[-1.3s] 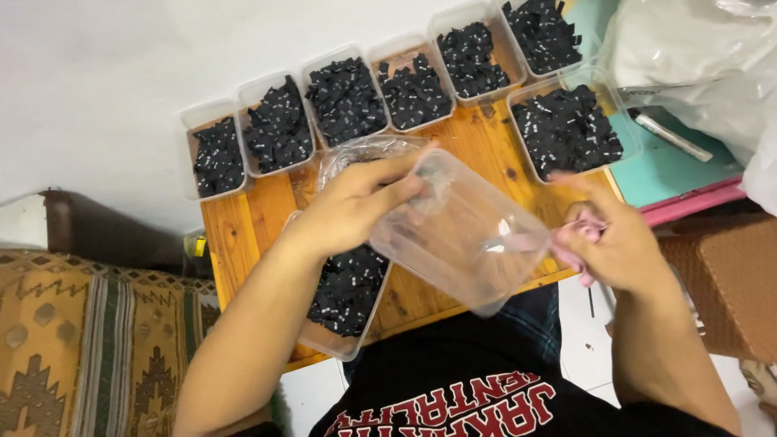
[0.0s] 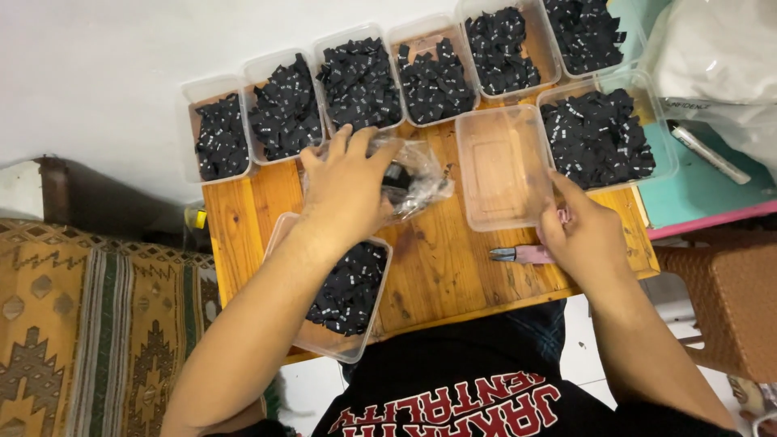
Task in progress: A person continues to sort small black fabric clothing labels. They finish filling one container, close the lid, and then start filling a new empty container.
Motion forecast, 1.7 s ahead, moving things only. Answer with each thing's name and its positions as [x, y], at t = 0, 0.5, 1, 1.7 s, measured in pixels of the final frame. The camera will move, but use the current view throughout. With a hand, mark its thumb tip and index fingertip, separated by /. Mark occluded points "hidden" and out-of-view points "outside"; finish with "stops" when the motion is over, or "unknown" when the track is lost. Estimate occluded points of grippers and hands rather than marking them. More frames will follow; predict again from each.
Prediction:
empty clear plastic container: [504, 168] [500, 163] [472, 186] [481, 157]
pink cloth: [562, 217] [554, 225] [505, 263] [541, 215]
clear plastic bag with black label roll: [391, 180] [374, 185] [370, 185] [363, 188]
left hand: [383, 205]/[396, 148] [346, 200]/[372, 155] [362, 219]/[369, 152] [349, 222]/[351, 146]
right hand: [548, 206]/[549, 174] [516, 228]/[529, 201] [483, 270]/[488, 241] [519, 214]/[541, 176]

